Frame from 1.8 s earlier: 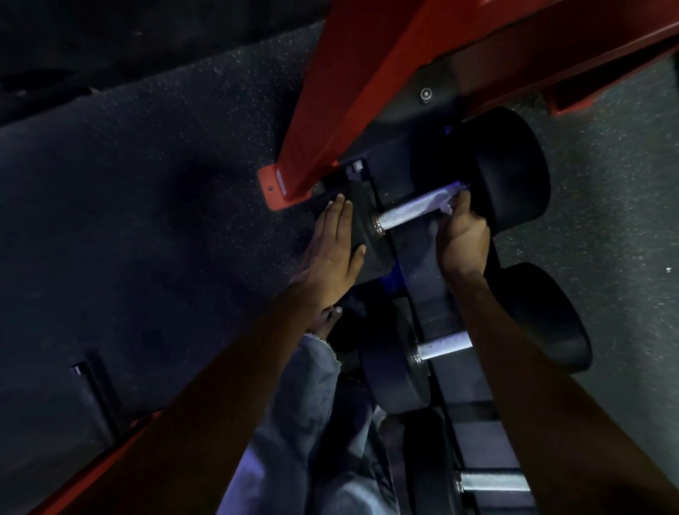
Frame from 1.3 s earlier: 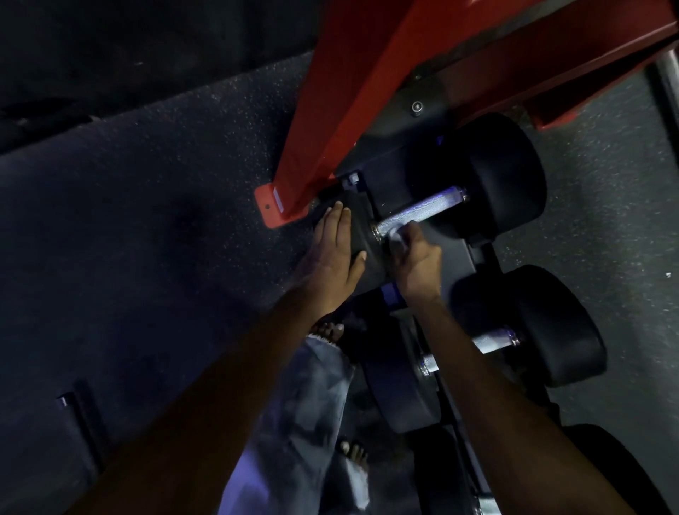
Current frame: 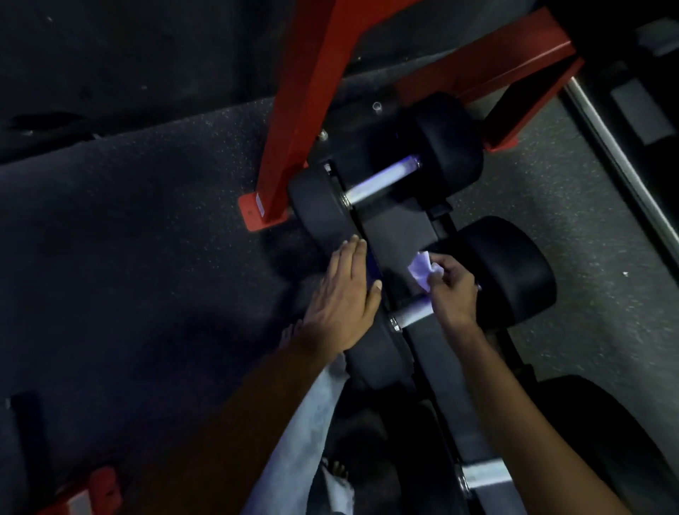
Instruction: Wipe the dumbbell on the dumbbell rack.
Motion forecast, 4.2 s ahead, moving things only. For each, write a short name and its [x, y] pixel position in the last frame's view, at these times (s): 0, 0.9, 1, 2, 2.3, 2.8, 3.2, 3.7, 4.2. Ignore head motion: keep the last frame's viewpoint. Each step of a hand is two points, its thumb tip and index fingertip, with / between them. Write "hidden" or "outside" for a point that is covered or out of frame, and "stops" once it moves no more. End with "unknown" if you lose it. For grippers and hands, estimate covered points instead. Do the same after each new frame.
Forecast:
small white wipe: [423, 269] [444, 299] [415, 312] [407, 326] [405, 330] [466, 299] [413, 328] [450, 298] [413, 306]
left hand: [376, 282]/[358, 246] [393, 345]/[367, 299] [391, 346]/[367, 300] [391, 344]/[367, 298] [387, 350]/[365, 305] stops
right hand: [432, 272]/[420, 258] [453, 337]/[441, 306] [432, 343]/[420, 316] [411, 309]/[409, 303] [412, 347]/[407, 336] [479, 305]/[474, 302] [416, 338]/[414, 330] [469, 306]/[449, 282] [442, 300]/[409, 295]

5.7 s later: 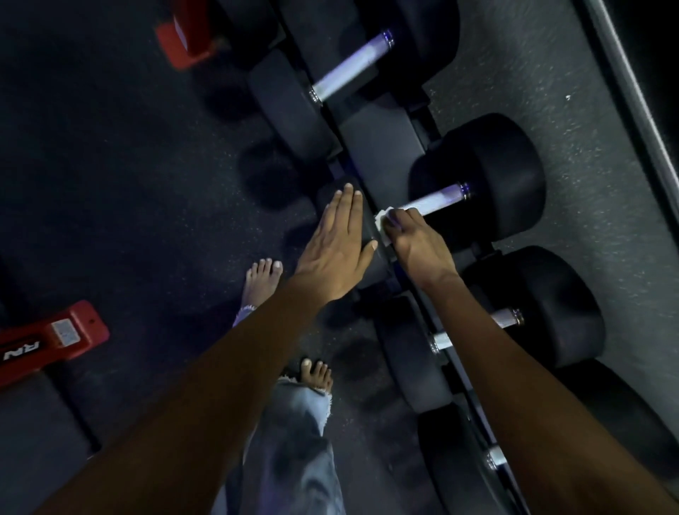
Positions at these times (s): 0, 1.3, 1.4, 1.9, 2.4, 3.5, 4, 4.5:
small white wipe: [383, 220] [415, 194] [425, 189] [436, 197] [447, 204] [439, 199] [395, 206] [418, 253]
left hand: [372, 238]/[353, 192] [373, 238]/[354, 191] [373, 238]/[354, 191] [373, 236]/[353, 195] [371, 240]/[353, 195] [371, 239]/[352, 196] [370, 242]/[352, 199] [385, 279]/[371, 226]
right hand: [395, 232]/[389, 220] [424, 187]/[426, 189] [431, 184]/[434, 185] [391, 250]/[390, 247] [455, 209]/[455, 209] [453, 210]/[443, 203] [424, 207]/[397, 204] [409, 252]/[416, 254]

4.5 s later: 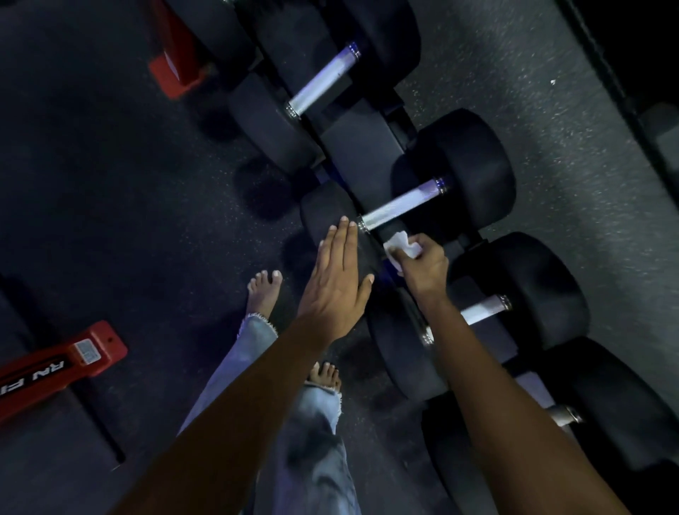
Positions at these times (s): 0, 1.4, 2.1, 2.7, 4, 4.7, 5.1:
small white wipe: [400, 248] [483, 308] [426, 333] [464, 304] [487, 321] [489, 311] [440, 320]
left hand: [367, 274]/[348, 226] [437, 385]/[402, 331] stops
right hand: [392, 248]/[399, 249] [488, 337]/[484, 324] [438, 338]/[429, 320] [466, 310]/[469, 302] [480, 324]/[489, 321] [493, 319]/[494, 312] [466, 324]/[446, 316]

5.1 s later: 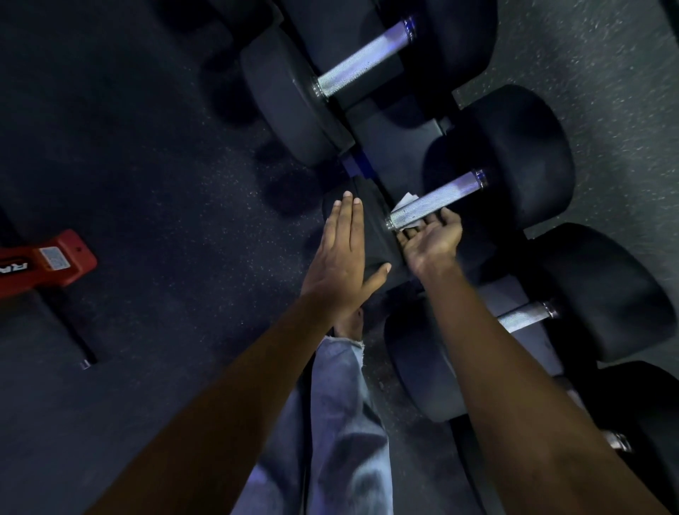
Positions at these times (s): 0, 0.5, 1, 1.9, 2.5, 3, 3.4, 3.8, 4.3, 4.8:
small white wipe: [406, 206] [415, 237] [437, 298] [494, 343] [478, 349] [479, 336] [480, 326] [471, 341] [533, 330] [481, 353]
left hand: [389, 264]/[353, 207] [388, 282]/[357, 225] [423, 361]/[393, 301] [476, 403]/[440, 348] [475, 403]/[440, 348] [475, 403]/[440, 347] [476, 405]/[440, 349] [475, 405]/[440, 347] stops
right hand: [435, 210]/[413, 200] [416, 242]/[417, 233] [443, 297]/[437, 294] [501, 359]/[495, 347] [491, 364]/[481, 345] [498, 335]/[489, 321] [489, 332]/[483, 319] [482, 361]/[474, 351] [535, 330]/[540, 324] [476, 350]/[487, 347]

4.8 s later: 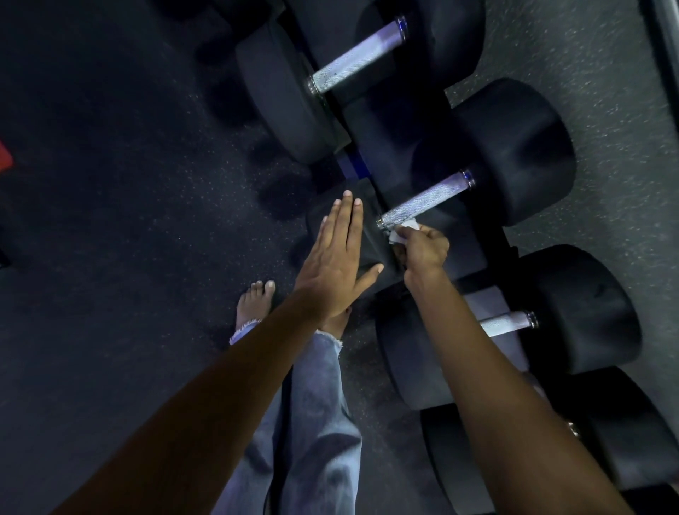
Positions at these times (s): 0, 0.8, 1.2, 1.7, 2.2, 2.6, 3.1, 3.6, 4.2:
small white wipe: [403, 231] [400, 199] [417, 219] [429, 253] [483, 332] [479, 344] [486, 330] [459, 339] hidden
left hand: [381, 263]/[352, 204] [380, 263]/[352, 206] [379, 266]/[352, 207] [386, 305]/[358, 243] [432, 390]/[403, 327] [455, 408]/[423, 358] [453, 402]/[419, 358] [452, 403]/[421, 356] [454, 405]/[427, 337]
right hand: [399, 229]/[409, 224] [445, 201]/[406, 188] [386, 208]/[401, 219] [426, 249]/[428, 257] [488, 336]/[488, 334] [483, 351]/[479, 342] [489, 346]/[483, 334] [464, 356]/[458, 346] [496, 321]/[493, 309]

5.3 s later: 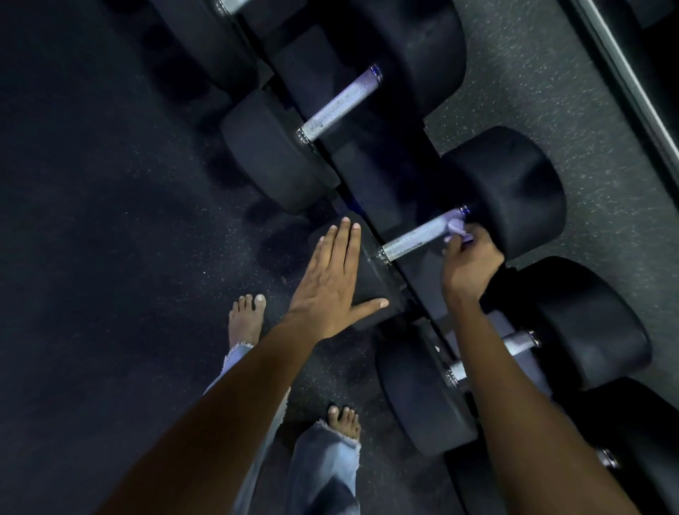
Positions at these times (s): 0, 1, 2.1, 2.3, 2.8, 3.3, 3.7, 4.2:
small white wipe: [457, 229] [456, 234] [412, 257] [429, 278] [458, 362] [514, 342] [487, 358] [492, 349]
left hand: [388, 297]/[350, 224] [387, 297]/[351, 226] [392, 311]/[370, 250] [414, 348]/[403, 290] [442, 400]/[431, 358] [449, 413]/[428, 365] stops
right hand: [458, 238]/[457, 231] [443, 236]/[449, 230] [417, 257]/[415, 260] [441, 281]/[440, 286] [465, 380]/[457, 369] [521, 378]/[510, 350] [494, 390]/[482, 367] [483, 366]/[471, 351]

